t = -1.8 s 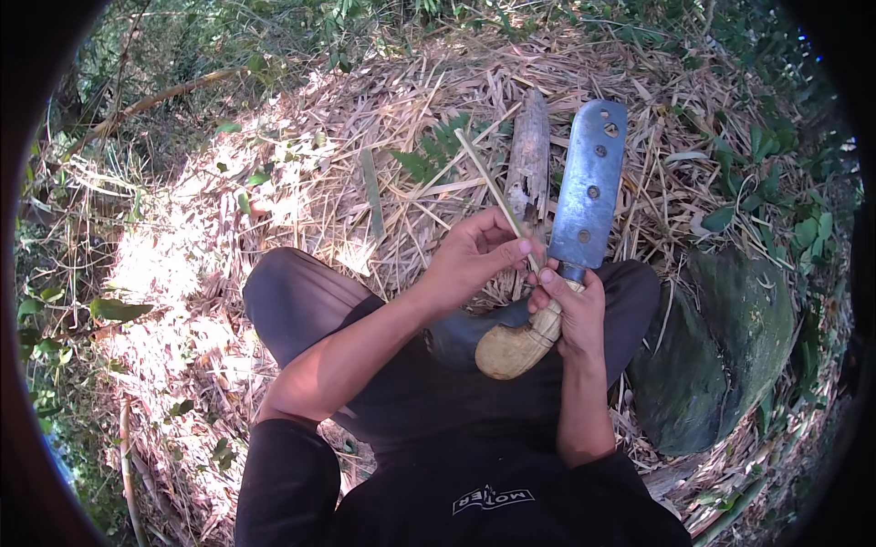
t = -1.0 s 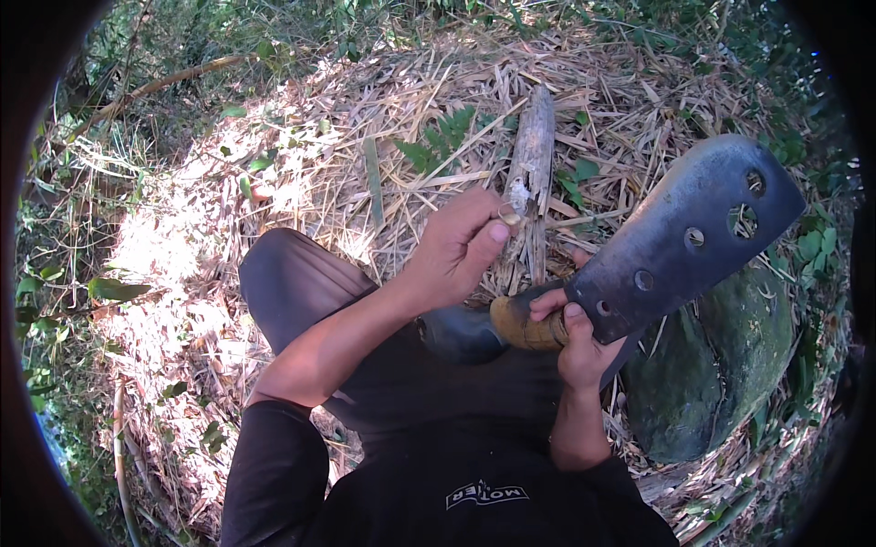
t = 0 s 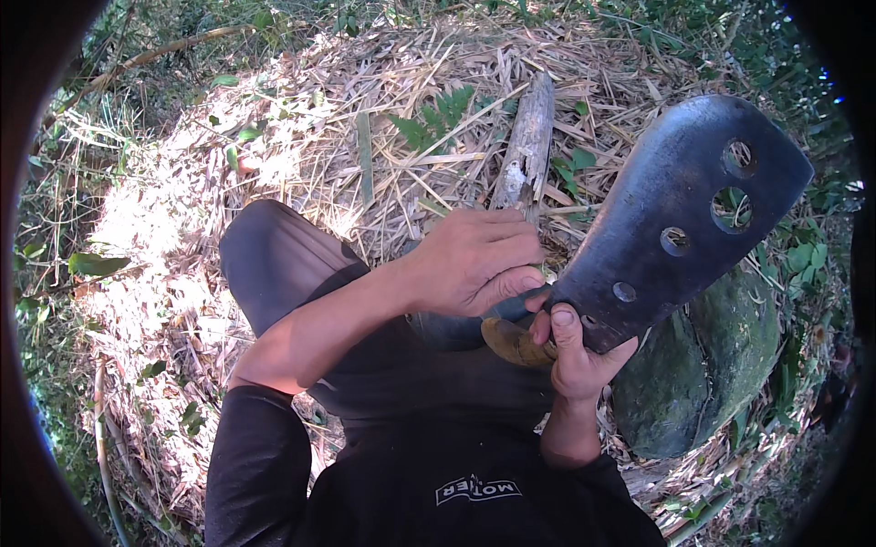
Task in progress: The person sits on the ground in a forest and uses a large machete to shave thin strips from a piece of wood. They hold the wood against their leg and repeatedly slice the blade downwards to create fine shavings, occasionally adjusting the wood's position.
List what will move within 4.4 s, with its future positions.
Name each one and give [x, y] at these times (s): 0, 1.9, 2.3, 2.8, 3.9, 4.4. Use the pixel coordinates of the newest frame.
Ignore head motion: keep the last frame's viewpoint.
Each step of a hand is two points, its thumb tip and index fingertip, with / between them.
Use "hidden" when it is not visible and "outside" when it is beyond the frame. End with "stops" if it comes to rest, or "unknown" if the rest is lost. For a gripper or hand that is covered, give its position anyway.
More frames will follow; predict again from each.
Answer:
machete with holes in the blade: [650, 260] [647, 312] [633, 311] [625, 301] [543, 406] [527, 419]
thin bamboo stick: [542, 271] [558, 320] [560, 334] [558, 334] [520, 452] [521, 453]
left hand: [543, 285]/[520, 267] [548, 333]/[545, 310] [549, 343]/[548, 325] [548, 347]/[548, 327] [523, 457]/[518, 461] [521, 458]/[521, 458]
right hand: [560, 308]/[562, 294] [562, 347]/[561, 341] [568, 363]/[569, 353] [566, 364]/[565, 364] [539, 466]/[537, 464] [543, 462]/[545, 462]

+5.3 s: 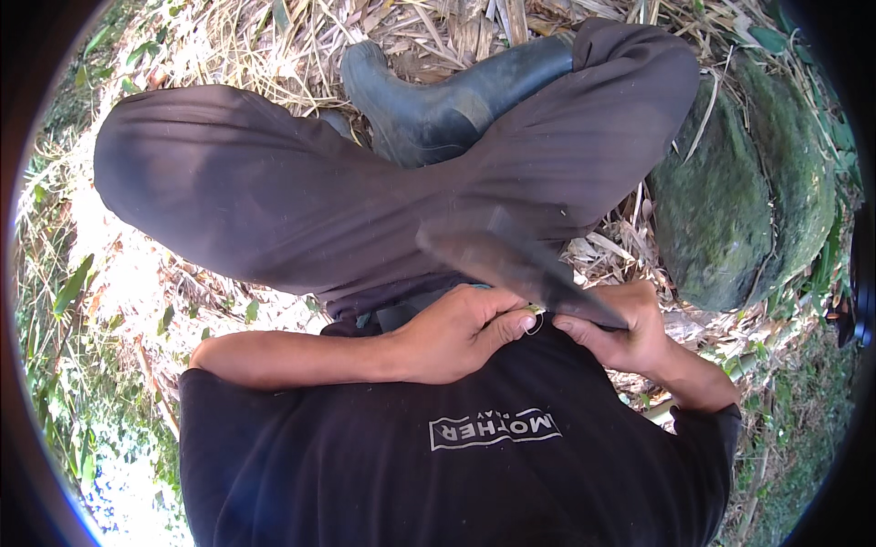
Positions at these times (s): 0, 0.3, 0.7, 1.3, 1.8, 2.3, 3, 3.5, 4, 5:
machete with holes in the blade: [534, 273] [546, 241] [541, 234] [528, 242] [535, 223] [531, 219] [534, 210] [530, 215] [520, 220] [532, 202]
thin bamboo stick: [531, 310] [534, 317] [532, 312] [528, 303] [532, 304] [530, 297] stops
left hand: [534, 323]/[538, 320] [537, 325]/[537, 326] [532, 321]/[534, 323] [532, 315]/[530, 316] [536, 315]/[529, 319] [535, 308]/[514, 321] unknown
right hand: [562, 323]/[565, 312] [560, 326]/[561, 332] [558, 315]/[563, 328] [557, 310]/[564, 319] [555, 304]/[562, 322] [555, 297]/[560, 310] [556, 296]/[561, 314] [556, 295]/[566, 311] [555, 298]/[564, 307] [553, 290]/[560, 308]

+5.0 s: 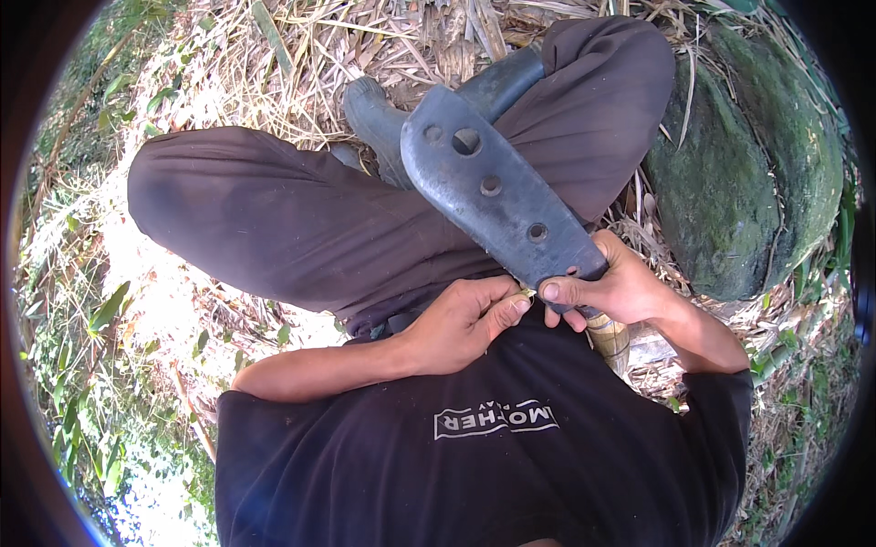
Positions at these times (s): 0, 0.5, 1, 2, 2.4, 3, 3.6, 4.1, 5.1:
machete with holes in the blade: [513, 208] [513, 213] [506, 220] [495, 236] [498, 228] [508, 195] [508, 201] [494, 203] [587, 139]
thin bamboo stick: [524, 293] [526, 298] [523, 289] [521, 285] [522, 286] [527, 284] [527, 291] [518, 278] [522, 242]
left hand: [527, 305]/[518, 317] [530, 306]/[520, 319] [528, 302]/[518, 313] [527, 294]/[514, 310] [529, 295]/[512, 313] [532, 292]/[520, 311] [533, 300]/[529, 310] [528, 291]/[518, 307] [508, 261]/[493, 268]
right hand: [541, 290]/[553, 308] [542, 291]/[553, 307] [540, 293]/[553, 301] [541, 287]/[552, 295] [540, 284]/[548, 291] [539, 283]/[550, 294] [538, 282]/[546, 297] [536, 278]/[542, 282] [577, 224]/[577, 232]

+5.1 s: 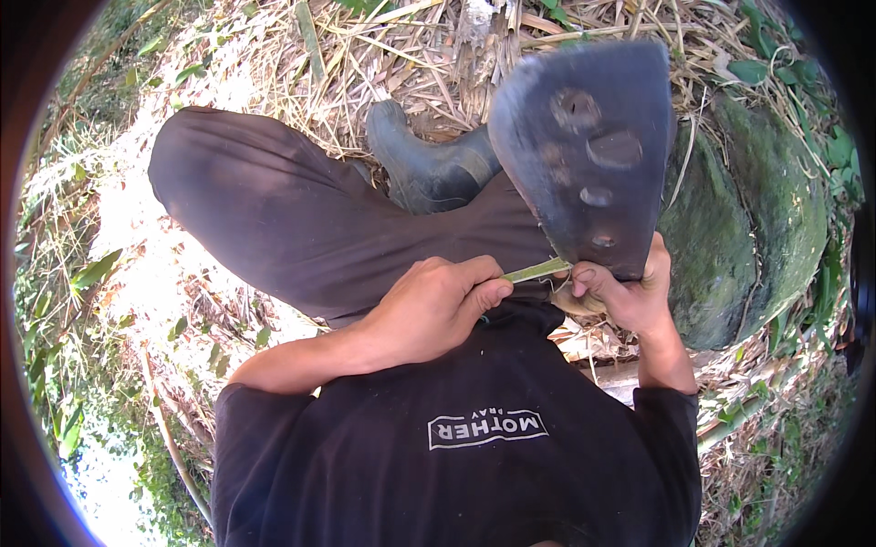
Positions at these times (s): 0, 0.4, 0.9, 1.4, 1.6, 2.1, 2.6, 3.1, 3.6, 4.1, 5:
machete with holes in the blade: [591, 191] [627, 186] [655, 161] [819, 280] hidden hidden hidden hidden [851, 327] [844, 318] [838, 279]
thin bamboo stick: [523, 275] [533, 282] [566, 246] [760, 237] [827, 274] [837, 304] [834, 299] [833, 298] [833, 294] [830, 298] [830, 273]
left hand: [509, 290]/[493, 296] [517, 295]/[499, 298] [554, 252]/[532, 254] [748, 228]/[738, 207] [745, 194]/[758, 149] [611, 103]/[618, 95] [606, 95]/[609, 92] [605, 94]/[606, 91] [604, 97]/[604, 96] [600, 103]/[600, 99] [597, 100]/[594, 98]
right hand: [574, 264]/[572, 271] [587, 271]/[576, 269] [628, 238]/[616, 239] [803, 326]/[814, 289] unknown

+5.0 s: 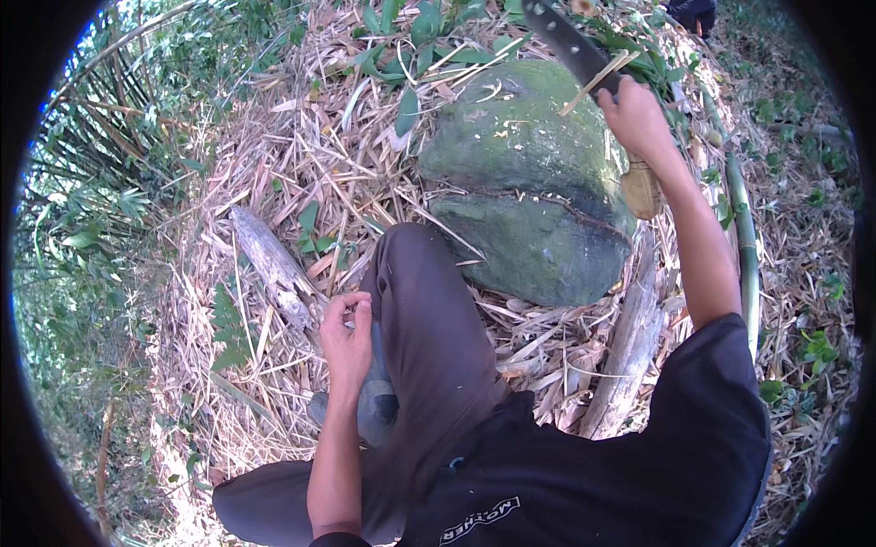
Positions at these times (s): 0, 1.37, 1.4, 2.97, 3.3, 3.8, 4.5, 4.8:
machete with holes in the blade: [595, 75] [295, 311] [291, 317] [246, 216] [255, 236] [593, 67] [606, 68] [625, 62]
thin bamboo stick: [589, 86] [379, 347] [373, 350] [256, 344] [300, 347] hidden hidden hidden
thin bamboo stick: [623, 63] [333, 298] [328, 303] [260, 350] [271, 370] [238, 340] [246, 345] [259, 340]
left hand: [364, 304]/[365, 301] [354, 332]/[378, 323] [351, 332]/[373, 327] [278, 395]/[315, 404] [299, 396]/[325, 380] [254, 378]/[274, 380] [261, 380]/[278, 378] [268, 376]/[284, 375]
right hand: [605, 86]/[623, 95] [366, 281]/[339, 265] [360, 286]/[332, 270] [262, 265]/[276, 272] [276, 299]/[287, 291] [597, 93]/[614, 105] [608, 91]/[625, 111] [596, 74]/[604, 94]

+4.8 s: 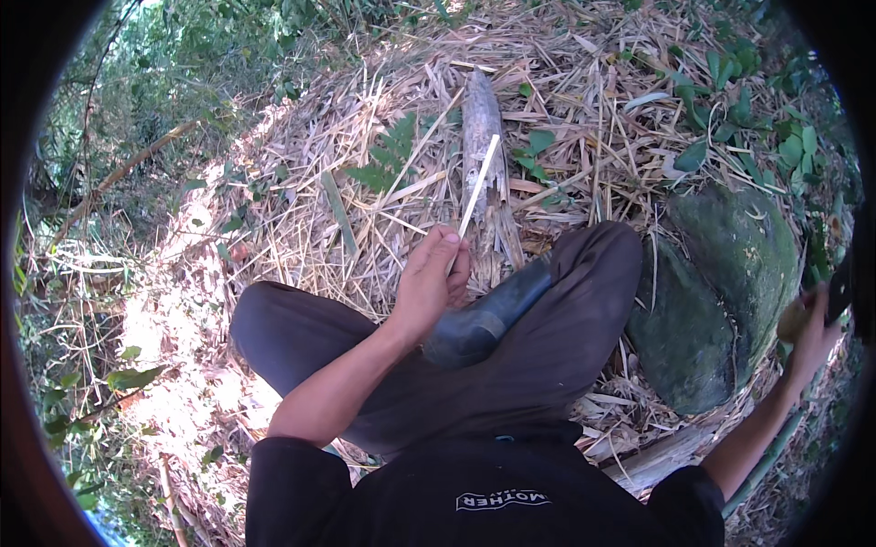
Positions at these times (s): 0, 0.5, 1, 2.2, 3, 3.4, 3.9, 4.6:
machete with holes in the blade: [835, 294] [445, 223] [418, 275] [421, 249] [409, 272] [396, 288] [401, 253] [474, 165]
thin bamboo stick: [475, 198] [445, 173] [413, 224] [426, 217] [425, 229] [416, 241] [401, 287] [413, 288]
left hand: [451, 234]/[466, 247] [420, 248]/[433, 284] [403, 293]/[402, 296] [406, 285]/[420, 308] [413, 302]/[420, 316] [405, 295]/[416, 321] [393, 300]/[408, 318] [402, 328]/[415, 352]
right hand: [820, 282]/[810, 295] [487, 222]/[510, 212] [450, 260]/[473, 244] [455, 244]/[476, 243] [445, 266]/[464, 257] [440, 275]/[461, 259] [438, 259]/[459, 250] [458, 210]/[463, 216]

